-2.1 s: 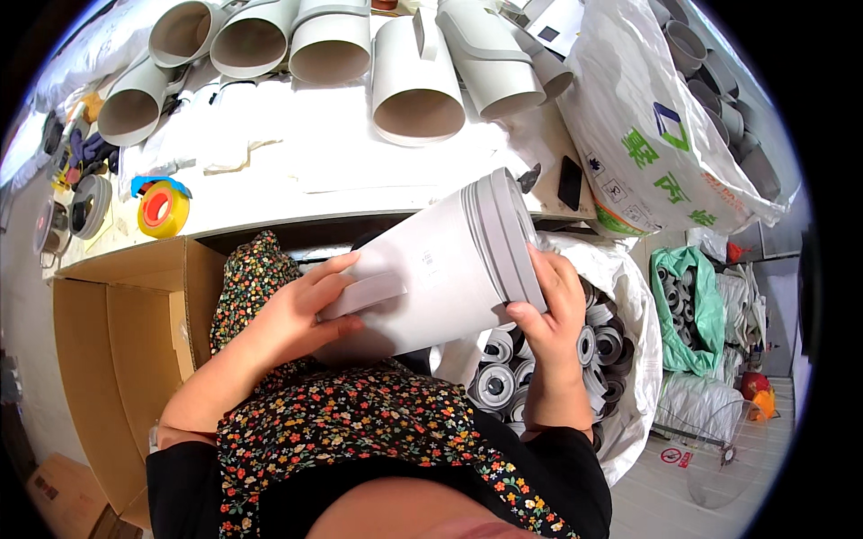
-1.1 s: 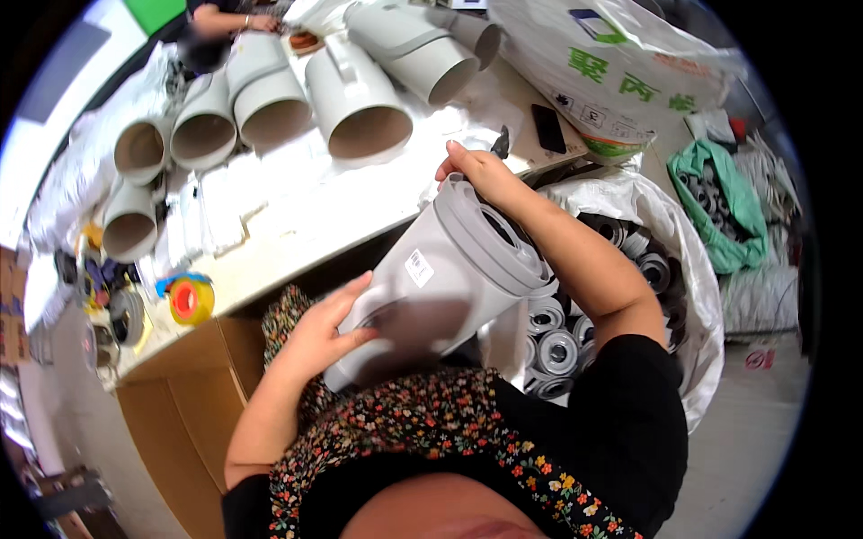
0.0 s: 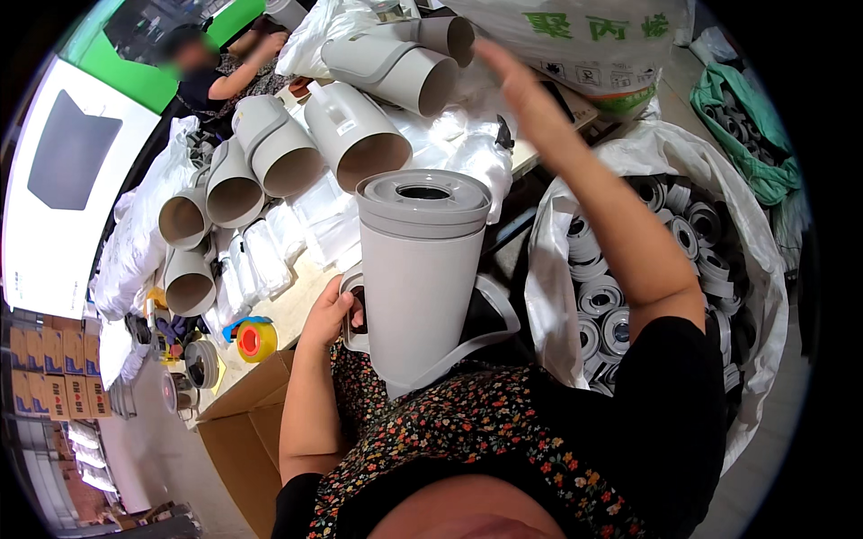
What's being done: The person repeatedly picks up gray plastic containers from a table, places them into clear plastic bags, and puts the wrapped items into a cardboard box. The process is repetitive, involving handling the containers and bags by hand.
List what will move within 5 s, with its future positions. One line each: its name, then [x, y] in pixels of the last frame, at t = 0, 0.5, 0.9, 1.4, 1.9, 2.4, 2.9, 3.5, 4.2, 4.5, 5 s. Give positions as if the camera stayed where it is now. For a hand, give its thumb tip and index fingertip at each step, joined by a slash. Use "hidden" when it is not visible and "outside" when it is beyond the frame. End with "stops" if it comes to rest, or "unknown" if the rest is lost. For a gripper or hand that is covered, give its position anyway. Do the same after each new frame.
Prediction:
gray plastic thermos shell: [419, 290] [439, 295] [422, 283] [429, 287] [439, 300] [456, 313] [439, 311] [438, 317] [389, 275] [362, 246] [283, 447]
gray round thermos base: [423, 199] [463, 221] [437, 204] [485, 180] [493, 233] [519, 254] [491, 247] [500, 250] [404, 190] [321, 172] [236, 384]
clear plastic bag: hidden hidden hidden hidden [318, 228] [318, 228] [339, 221] [330, 246] [362, 256] [343, 259] [284, 455]
left hand: [351, 292]/[364, 282] [371, 290]/[381, 285] [376, 311]/[373, 305] [334, 314]/[333, 304] [361, 327]/[367, 281] [377, 343]/[383, 292] [364, 334]/[369, 291] [350, 244]/[344, 242] [325, 304]/[337, 299] [393, 351]/[361, 332] [260, 490]/[254, 485]
right hand: [486, 107]/[455, 89] [452, 154]/[440, 140] [434, 191]/[428, 189] [483, 139]/[476, 188] [385, 190]/[375, 177] [374, 221]/[377, 228] [373, 210]/[383, 210] [369, 217]/[368, 222] [496, 276]/[489, 253] [441, 366]/[434, 368] [393, 329]/[385, 326]

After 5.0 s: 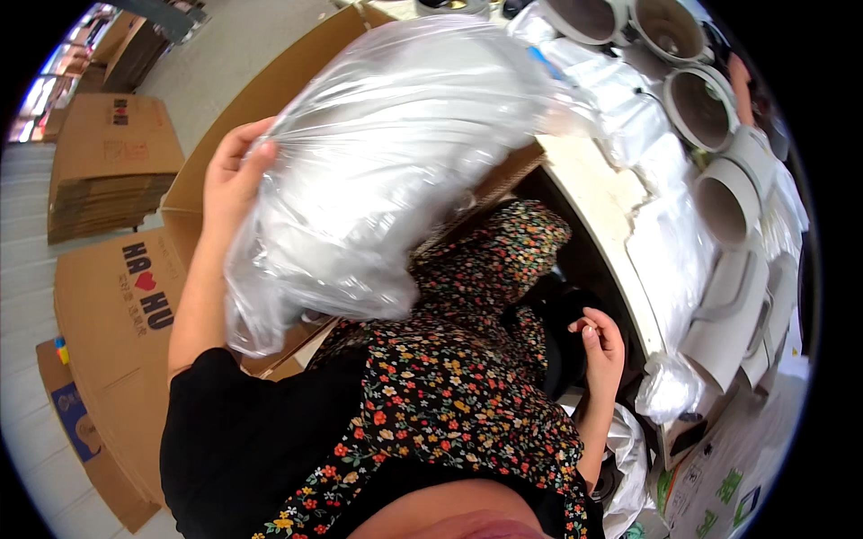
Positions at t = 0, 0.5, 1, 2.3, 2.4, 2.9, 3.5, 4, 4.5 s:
gray plastic thermos shell: [378, 155] [312, 223] [332, 194] hidden hidden hidden hidden hidden hidden
clear plastic bag: [371, 168] [313, 221] [334, 195] hidden hidden hidden hidden hidden hidden
gray plastic thermos shell: [728, 317] [728, 317] [742, 329] [604, 353] [604, 356] [607, 362] [608, 292] [608, 93] [627, 192]
gray plastic cup cap: hidden hidden hidden hidden hidden hidden hidden [601, 365] [536, 368]
left hand: [285, 145]/[286, 125] [352, 217]/[352, 215] [381, 189]/[387, 182] [590, 349]/[618, 325] [590, 351]/[619, 328] [600, 360]/[626, 335] [603, 272]/[606, 256] [637, 137]/[644, 93] [672, 228]/[669, 193]
right hand: [584, 329]/[584, 311] [569, 392]/[570, 383] [733, 391]/[726, 376] [730, 477]/[735, 475] [735, 476]/[738, 474] [739, 453]/[740, 456] unknown

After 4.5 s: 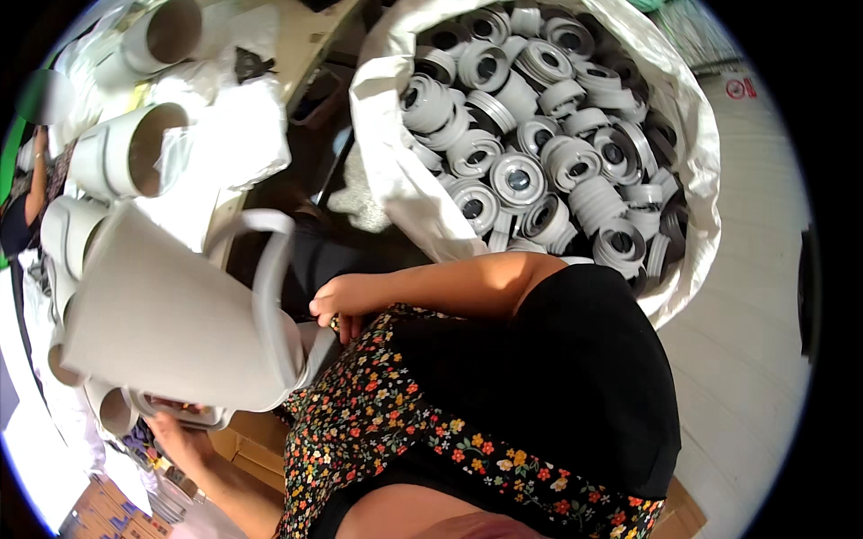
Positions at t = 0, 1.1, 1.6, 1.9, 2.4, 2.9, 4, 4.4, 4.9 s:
gray plastic thermos shell: [182, 317] [293, 283] [228, 360] [215, 368] [207, 392] [230, 315] [252, 305] [193, 388] [203, 372]
gray plastic cup cap: [318, 350] hidden [275, 420] [275, 422] hidden hidden hidden hidden [251, 445]
gray round thermos base: hidden [468, 54] [243, 198] [211, 203] [180, 260] [176, 214] [211, 215] [179, 228] [213, 185]
left hand: [158, 412]/[150, 388] [277, 382]/[241, 346] [254, 373]/[238, 351] [249, 366]/[233, 352] [236, 373]/[234, 360] [230, 359]/[220, 339] [240, 358]/[226, 342] [139, 335]/[144, 314] [126, 332]/[147, 286]
right hand: [316, 309]/[317, 318] [500, 70]/[486, 45] [248, 291]/[199, 255] [202, 299]/[155, 261] [198, 390]/[144, 361] [91, 291]/[84, 253] [114, 176]/[149, 183] [178, 306]/[160, 261] [200, 301]/[176, 235]

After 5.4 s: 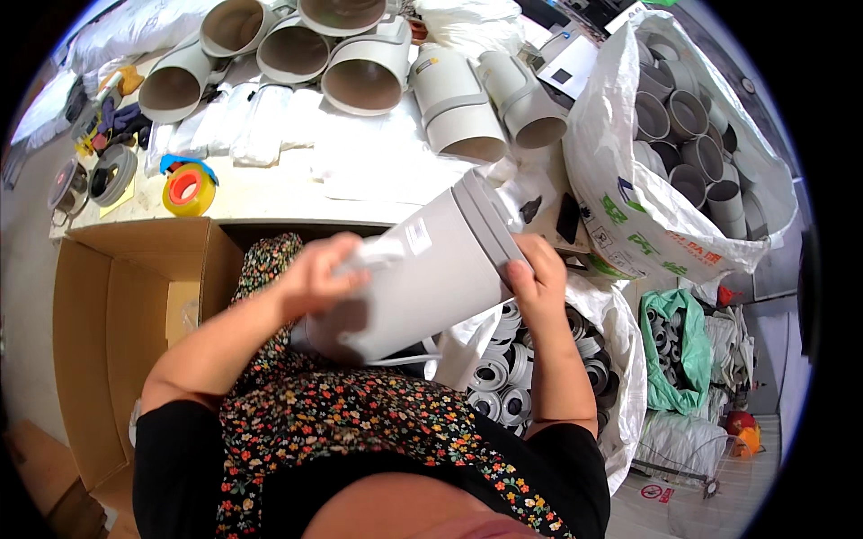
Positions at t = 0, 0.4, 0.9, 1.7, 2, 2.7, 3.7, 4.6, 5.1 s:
gray plastic thermos shell: [411, 279] [399, 278] [412, 292] [407, 284] [400, 277] [398, 291] [389, 234] [134, 359] [153, 398]
gray plastic cup cap: [307, 330] [304, 334] hidden hidden hidden hidden hidden [153, 455] [130, 415]
gray round thermos base: [494, 229] [493, 233] [488, 275] [489, 268] [481, 261] [485, 273] [442, 184] [135, 251] [158, 301]
clear plastic bag: hidden hidden hidden [370, 160] [366, 158] [378, 164] [400, 214] [150, 365] [158, 399]
left hand: [372, 278]/[369, 260] [344, 247]/[350, 225] [380, 273]/[384, 248] [365, 248]/[379, 241] [356, 246]/[370, 240] [381, 171]/[378, 167] [297, 251]/[300, 249] [87, 360]/[85, 351] [171, 374]/[169, 374]
right hand: [506, 264]/[506, 240] [566, 229]/[521, 243] [472, 167]/[439, 200] [408, 143]/[409, 132] [395, 173]/[407, 180] [411, 171]/[398, 165] [474, 302]/[487, 274] [320, 295]/[316, 290] [468, 312]/[467, 308]

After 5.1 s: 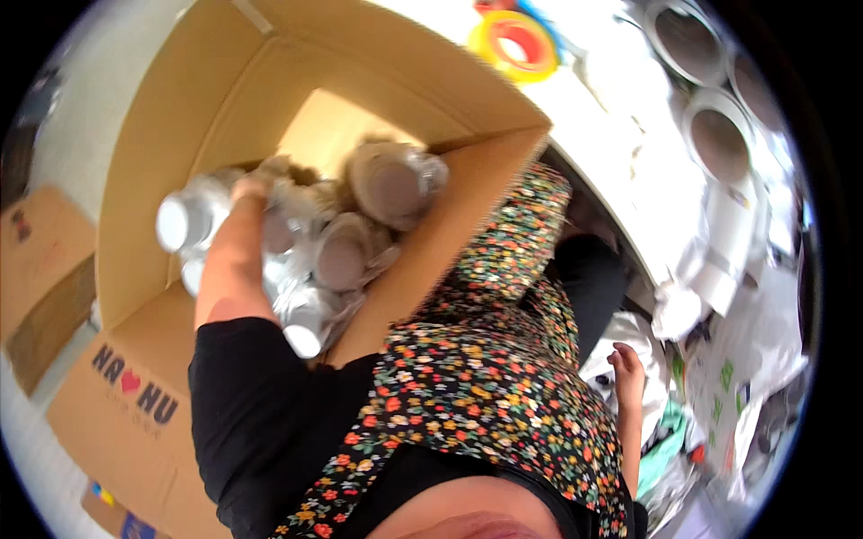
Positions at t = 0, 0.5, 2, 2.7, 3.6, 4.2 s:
gray plastic thermos shell: [222, 209] [229, 177] hidden hidden hidden hidden
gray round thermos base: [313, 113] [295, 143] hidden hidden hidden hidden
clear plastic bag: [227, 209] [229, 177] hidden hidden hidden hidden
gray plastic thermos shell: [721, 249] [721, 249] [622, 282] [611, 204] [648, 324] [656, 377]
gray plastic cup cap: hidden hidden hidden [614, 341] [607, 359] [600, 375]
gray round thermos base: hidden hidden hidden hidden [542, 359] [679, 378]
left hand: [260, 189]/[256, 187] [266, 168]/[256, 170] [613, 277]/[613, 250] [578, 152]/[580, 159] [614, 323]/[615, 284] [618, 368]/[647, 332]
right hand: [614, 354]/[613, 347] [603, 360]/[600, 355] [766, 389]/[774, 388] [612, 373]/[624, 331] [562, 371]/[555, 368] [671, 440]/[693, 414]

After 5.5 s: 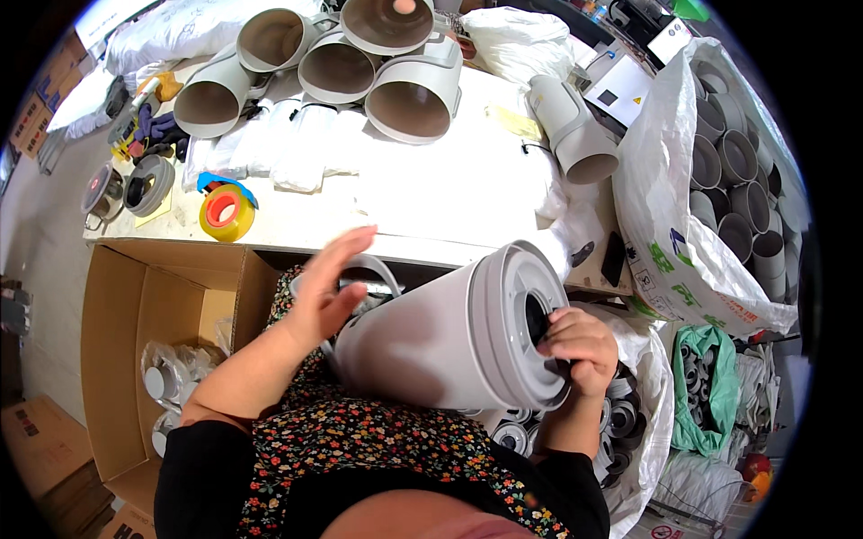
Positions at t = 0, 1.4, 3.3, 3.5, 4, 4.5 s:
gray plastic thermos shell: [438, 337] [446, 348] [167, 354] [211, 343] [218, 350] hidden
gray plastic cup cap: hidden hidden [174, 430] [182, 404] [198, 360] hidden
gray round thermos base: [526, 325] [541, 341] [172, 280] [213, 304] hidden hidden
clear plastic bag: [431, 195] [426, 204] [177, 359] [215, 346] [218, 350] hidden
gray plastic thermos shell: [414, 94] [414, 94] [414, 94] [414, 94] [414, 94] [488, 233]
left hand: [355, 267]/[365, 233] [452, 254]/[441, 238] [136, 341]/[134, 335] [207, 308]/[204, 305] [249, 336]/[252, 332] [232, 290]/[231, 268]
right hand: [578, 368]/[552, 347] [462, 224]/[446, 228] [370, 339]/[366, 333] [392, 348]/[389, 341] [463, 170]/[442, 173] [501, 298]/[501, 274]

